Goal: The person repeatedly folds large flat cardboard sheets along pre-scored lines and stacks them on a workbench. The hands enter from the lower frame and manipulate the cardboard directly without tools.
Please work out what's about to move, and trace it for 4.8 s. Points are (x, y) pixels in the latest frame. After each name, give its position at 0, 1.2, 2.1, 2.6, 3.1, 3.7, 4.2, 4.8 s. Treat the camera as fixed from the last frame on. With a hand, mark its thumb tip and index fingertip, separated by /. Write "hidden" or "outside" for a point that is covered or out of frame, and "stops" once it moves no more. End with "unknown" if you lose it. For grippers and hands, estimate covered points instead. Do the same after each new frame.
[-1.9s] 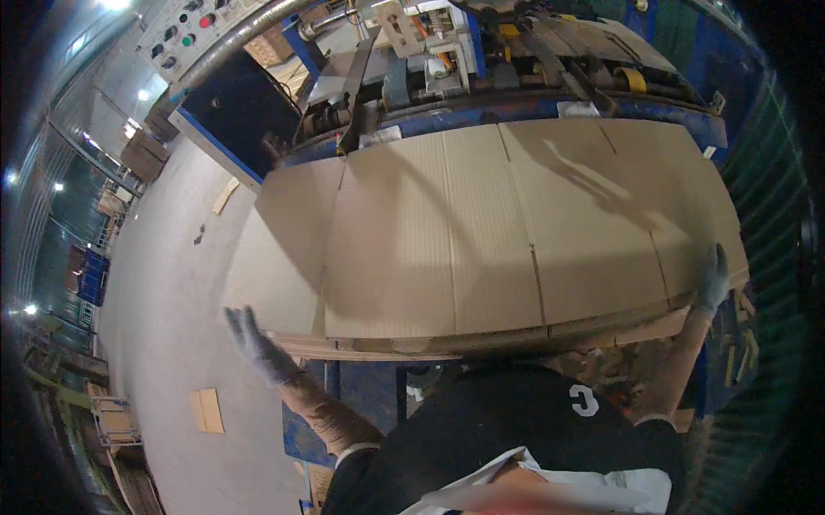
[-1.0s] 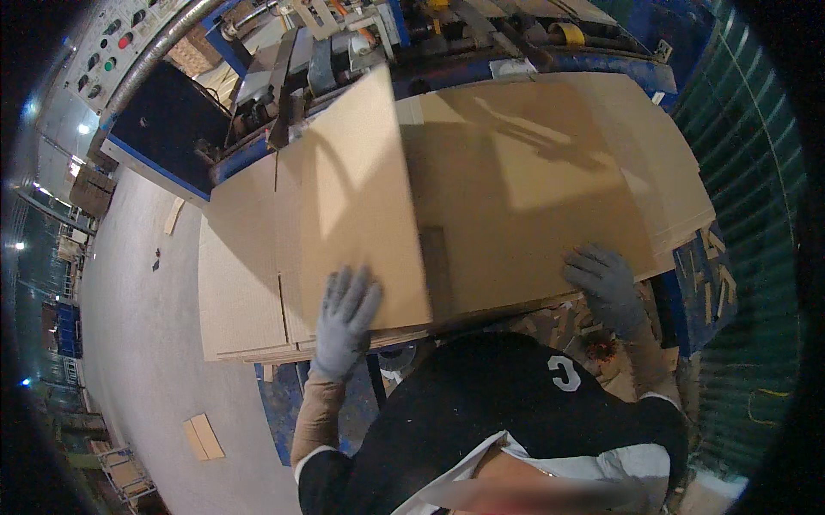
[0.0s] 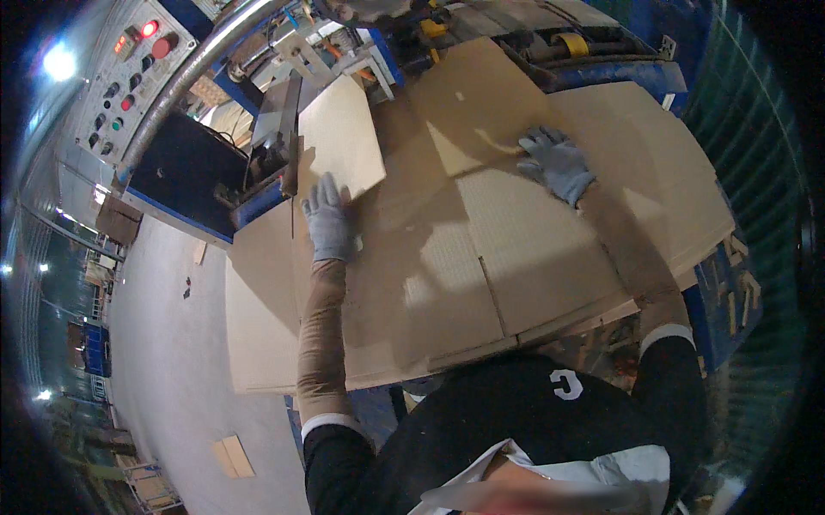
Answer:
brown cardboard sheet: (464, 257) (440, 254) (452, 213) (444, 221) (450, 229) (449, 216) (431, 204) (417, 146)
left hand: (350, 204)/(331, 172) (255, 365)/(241, 359) (369, 325)/(377, 295) (339, 293)/(327, 274) (303, 237)/(301, 259) (334, 266)/(308, 253) (353, 305)/(353, 275) (353, 216)/(345, 187)
right hand: (521, 171)/(527, 140) (727, 198)/(728, 179) (553, 292)/(550, 254) (395, 202)/(403, 215) (395, 210)/(403, 220) (547, 284)/(546, 234) (596, 272)/(593, 219) (561, 160)/(555, 140)

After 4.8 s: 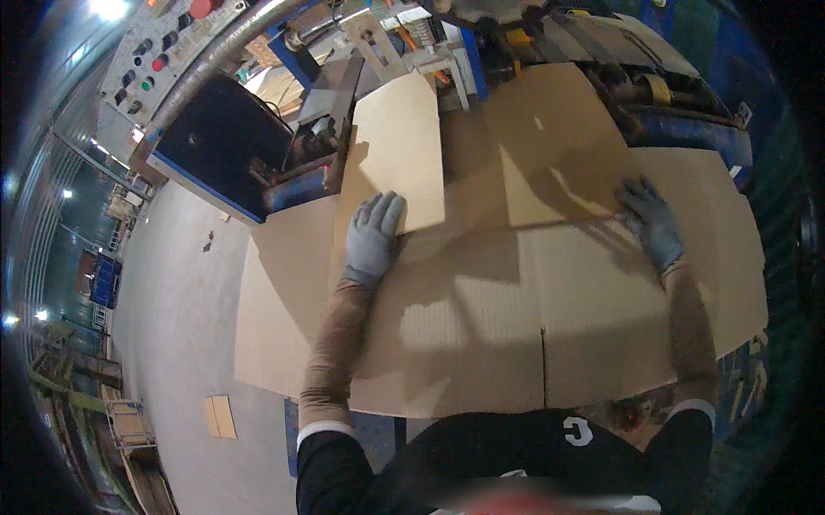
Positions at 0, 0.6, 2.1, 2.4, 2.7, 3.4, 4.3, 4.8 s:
brown cardboard sheet: (496, 303) (475, 285) (524, 294) (516, 278) (488, 209) hidden hidden hidden
brown cardboard sheet: hidden hidden hidden hidden (493, 342) (499, 284) (493, 311) (508, 271)
left hand: (398, 230)/(395, 198) (289, 354)/(266, 366) (393, 390)/(412, 366) (400, 375)/(418, 351) (390, 300)/(400, 274) (277, 353)/(264, 369) (314, 381)/(303, 361) (394, 362)/(411, 338)
right hand: (626, 220)/(625, 196) (720, 318)/(735, 306) (617, 399)/(607, 385) (606, 383)/(602, 355) (601, 301)/(606, 255) (715, 324)/(730, 318) (654, 391)/(660, 373) (603, 368)/(609, 333)

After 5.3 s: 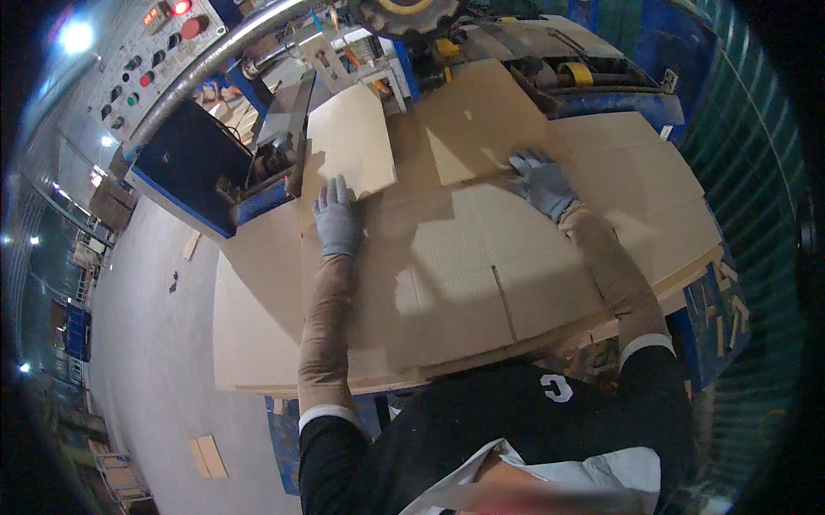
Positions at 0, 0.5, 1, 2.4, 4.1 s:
brown cardboard sheet: (464, 264) (462, 256) (459, 251) (460, 247) hidden
left hand: (354, 208)/(340, 177) (245, 355)/(233, 371) (215, 371)/(207, 370) (376, 346)/(389, 322) (210, 369)/(206, 359)
right hand: (512, 192)/(515, 161) (664, 265)/(678, 257) (687, 212)/(691, 198) (574, 323)/(568, 289) (722, 163)/(725, 159)

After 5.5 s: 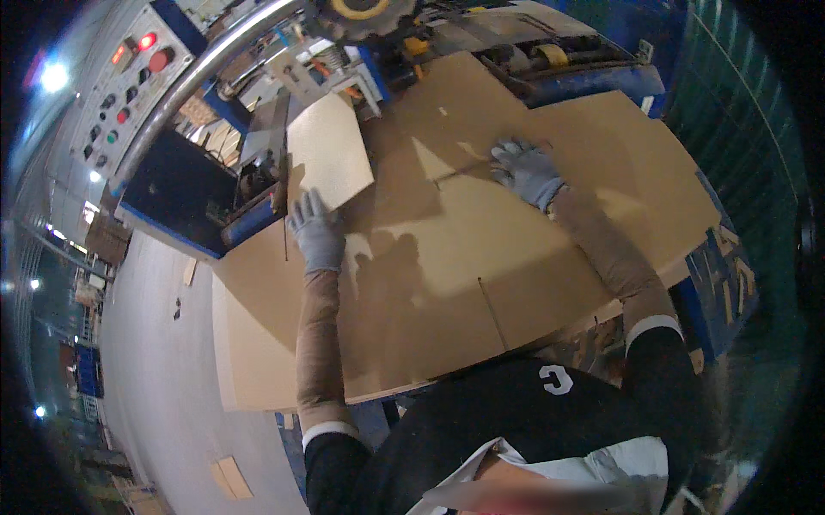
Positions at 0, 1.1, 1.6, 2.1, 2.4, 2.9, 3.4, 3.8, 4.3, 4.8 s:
brown cardboard sheet: (458, 264) (418, 262) (384, 290) (422, 275) (452, 264) (465, 267) (461, 263) (450, 241) (432, 215) (404, 141)
left hand: (339, 220)/(316, 191) (255, 397)/(251, 389) (274, 437)/(270, 423) (243, 406)/(255, 363) (230, 429)/(235, 390) (251, 380)/(241, 368) (374, 374)/(380, 344) (372, 355)/(380, 323) (371, 329)/(374, 302) (343, 217)/(330, 192)
right hand: (495, 183)/(499, 154) (460, 151)/(463, 126) (451, 128)/(467, 117) unknown

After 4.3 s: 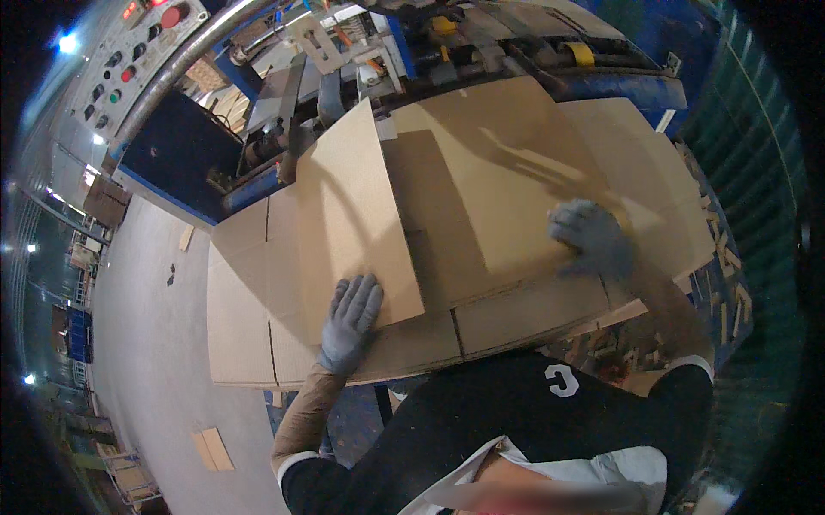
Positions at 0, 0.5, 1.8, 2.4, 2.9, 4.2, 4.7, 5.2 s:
brown cardboard sheet: (445, 200) (424, 120) hidden hidden hidden hidden hidden hidden
brown cardboard sheet: (458, 328) (458, 328) (441, 245) (467, 252) (449, 197) hidden hidden hidden
brown cardboard sheet: hidden hidden (458, 330) (458, 330) (458, 330) (441, 263) (433, 276) (463, 254)
left hand: (372, 312)/(379, 285) (351, 192)/(340, 165) (188, 345)/(177, 335) (358, 353)/(359, 322) (352, 307)/(348, 271) (186, 383)/(184, 376) (220, 365)/(210, 354) (370, 351)/(383, 322)
right hand: (559, 273)/(554, 229) (504, 173)/(505, 144) (685, 228)/(692, 221) (580, 327)/(567, 312) (563, 268)/(559, 218) (677, 239)/(681, 230) (706, 234)/(712, 220) (586, 327)/(570, 314)

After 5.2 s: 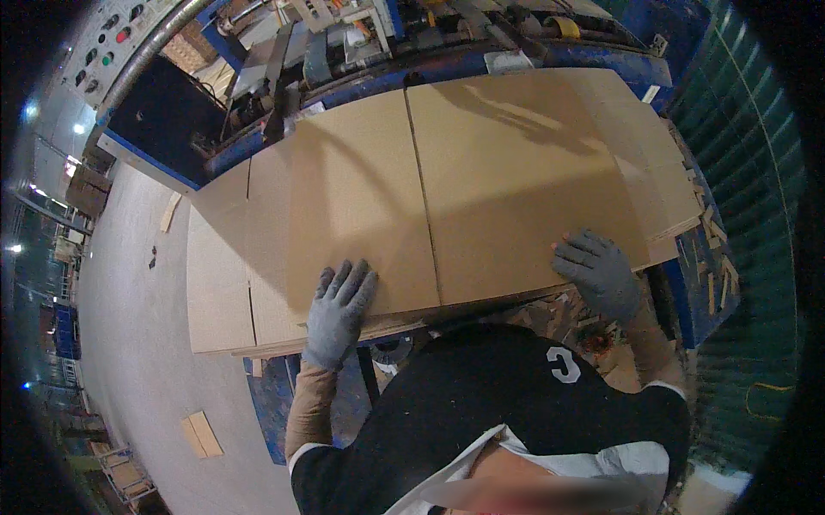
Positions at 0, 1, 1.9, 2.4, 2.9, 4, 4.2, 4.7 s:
brown cardboard sheet: (451, 196) (405, 50) hidden hidden hidden hidden hidden hidden
brown cardboard sheet: hidden (440, 188) (366, 206) (379, 235) (441, 196) hidden hidden hidden
brown cardboard sheet: hidden hidden hidden hidden hidden (382, 220) (384, 223) (404, 214)
left hand: (356, 304)/(370, 272) (315, 208)/(284, 182) (213, 327)/(207, 326) (261, 346)/(243, 322) (357, 304)/(370, 271) (239, 301)/(224, 329) (219, 319)/(215, 329) (204, 331)/(202, 320)
right hand: (576, 277)/(559, 262) (561, 150)/(560, 126) (702, 169)/(699, 161) (664, 252)/(665, 220) (541, 285)/(532, 251) (652, 200)/(662, 190) (663, 196)/(671, 184) (698, 193)/(700, 173)

